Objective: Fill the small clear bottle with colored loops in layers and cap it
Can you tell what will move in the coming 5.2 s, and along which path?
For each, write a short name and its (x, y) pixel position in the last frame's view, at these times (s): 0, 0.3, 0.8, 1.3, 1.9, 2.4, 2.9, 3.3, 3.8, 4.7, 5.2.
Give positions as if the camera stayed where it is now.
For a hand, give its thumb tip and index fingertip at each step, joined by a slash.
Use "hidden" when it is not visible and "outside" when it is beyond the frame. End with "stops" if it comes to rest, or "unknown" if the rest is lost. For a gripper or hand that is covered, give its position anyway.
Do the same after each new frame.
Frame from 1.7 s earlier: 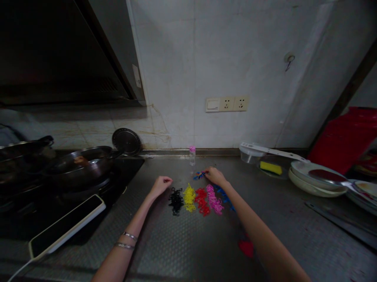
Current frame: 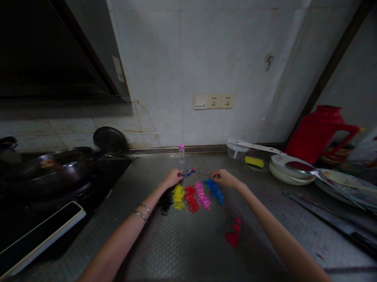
right hand: (214, 179)/(211, 179) (218, 180)/(215, 180) (220, 177)/(217, 178) (218, 177)/(214, 177) (188, 177)/(185, 176) (189, 174)/(188, 174) (214, 178)/(211, 179) (212, 180)/(210, 181) (211, 182)/(208, 183) (192, 175)/(191, 174) (194, 175)/(193, 175)

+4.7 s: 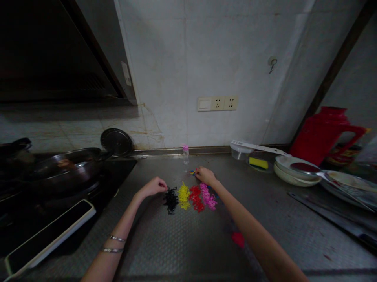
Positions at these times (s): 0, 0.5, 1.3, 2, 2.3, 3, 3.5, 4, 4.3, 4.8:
left hand: (166, 190)/(168, 191) (166, 187)/(168, 189) (166, 187)/(168, 189) (175, 180)/(176, 181) (185, 178)/(187, 177) (197, 172)/(198, 173) (203, 171)/(203, 176) (177, 164)/(178, 169) stops
right hand: (197, 175)/(196, 175) (199, 175)/(197, 176) (198, 176)/(197, 176) (218, 182)/(216, 181) (221, 184)/(218, 182) (230, 186)/(226, 186) (225, 181)/(222, 181) (212, 173)/(208, 171) (204, 173)/(199, 169) (202, 171)/(198, 170)

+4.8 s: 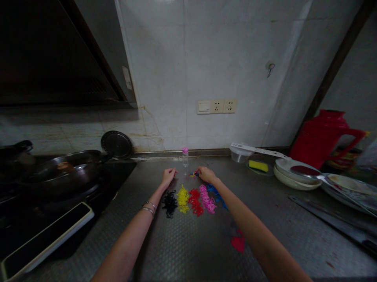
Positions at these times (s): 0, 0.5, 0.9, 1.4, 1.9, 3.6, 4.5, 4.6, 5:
left hand: (176, 167)/(178, 173) (178, 170)/(179, 174) (185, 174)/(187, 173) (191, 174)/(193, 176) (191, 169)/(193, 170) unknown
right hand: (201, 174)/(197, 172) (210, 176)/(205, 173) (222, 186)/(215, 184) (225, 189)/(219, 188) (224, 188)/(219, 187) (223, 185)/(218, 183) (225, 187)/(220, 186) (224, 186)/(219, 185) (215, 185)/(210, 184)

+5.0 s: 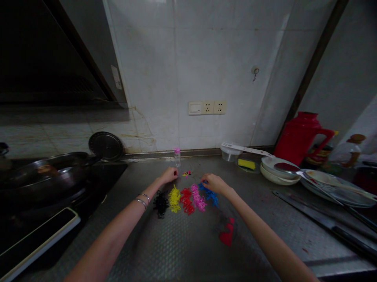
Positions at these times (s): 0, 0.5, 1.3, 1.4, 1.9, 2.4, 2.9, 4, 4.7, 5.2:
blue rubber loop: (178, 174) (175, 173) (205, 182) hidden hidden hidden hidden hidden hidden hidden
left hand: (176, 177)/(178, 177) (172, 175)/(176, 173) (204, 186)/(208, 182) (199, 183)/(203, 180) (170, 175)/(172, 176) (170, 176)/(171, 178) (171, 176)/(172, 177) (182, 181)/(183, 182) (181, 177)/(183, 177) (177, 176)/(177, 176)
right hand: (205, 184)/(201, 184) (208, 185)/(203, 184) (217, 179)/(213, 178) (217, 179)/(214, 178) (197, 181)/(193, 178) (186, 177)/(185, 173) (194, 177)/(190, 172) (202, 179)/(198, 177) (191, 172)/(191, 173) (191, 173)/(191, 174)

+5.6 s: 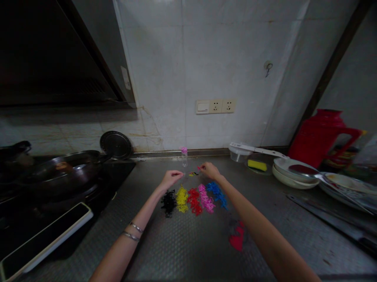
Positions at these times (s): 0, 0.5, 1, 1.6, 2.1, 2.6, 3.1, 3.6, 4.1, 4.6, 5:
red rubber loop: (199, 168) (194, 168) (192, 172) (193, 174) (193, 185) hidden hidden hidden hidden hidden hidden
pink rubber loop: hidden hidden hidden (195, 175) (197, 180) (199, 185) hidden hidden hidden hidden hidden
black rubber loop: hidden hidden hidden hidden hidden (196, 173) (196, 173) (196, 173) (196, 173) (195, 172) (188, 173)
left hand: (184, 175)/(184, 175) (189, 176)/(189, 173) (190, 174)/(192, 176) (194, 176)/(194, 176) (193, 186)/(194, 187) (184, 176)/(185, 178) (188, 174)/(188, 176) (197, 184)/(200, 185) (182, 175)/(185, 173) (169, 175)/(172, 173) (169, 176)/(173, 175)
right hand: (201, 169)/(200, 170) (197, 169)/(195, 171) (194, 174)/(193, 174) (195, 176)/(193, 177) (200, 181)/(198, 182) (199, 189)/(196, 187) (207, 187)/(203, 187) (210, 181)/(207, 181) (202, 175)/(198, 173) (199, 172)/(195, 171) (191, 173)/(186, 170)

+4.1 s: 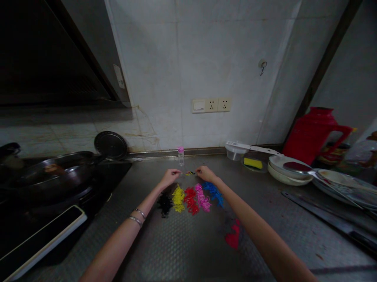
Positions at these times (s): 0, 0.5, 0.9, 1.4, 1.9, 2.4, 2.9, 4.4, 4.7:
black rubber loop: (193, 173) (192, 172) (184, 172) (165, 187) hidden hidden hidden hidden hidden
left hand: (178, 175)/(182, 173) (165, 175)/(169, 174) (165, 176)/(169, 175) (165, 176)/(169, 175) (183, 177)/(184, 174) (185, 175)/(186, 175) (179, 177)/(181, 177) (180, 175)/(182, 175) (187, 175)/(188, 175)
right hand: (199, 174)/(195, 173) (196, 171)/(192, 171) (188, 173)/(183, 170) (172, 191)/(164, 187) (195, 173)/(191, 170) (194, 174)/(191, 169) (193, 174)/(190, 170) (190, 181)/(183, 177) (199, 177)/(194, 173)

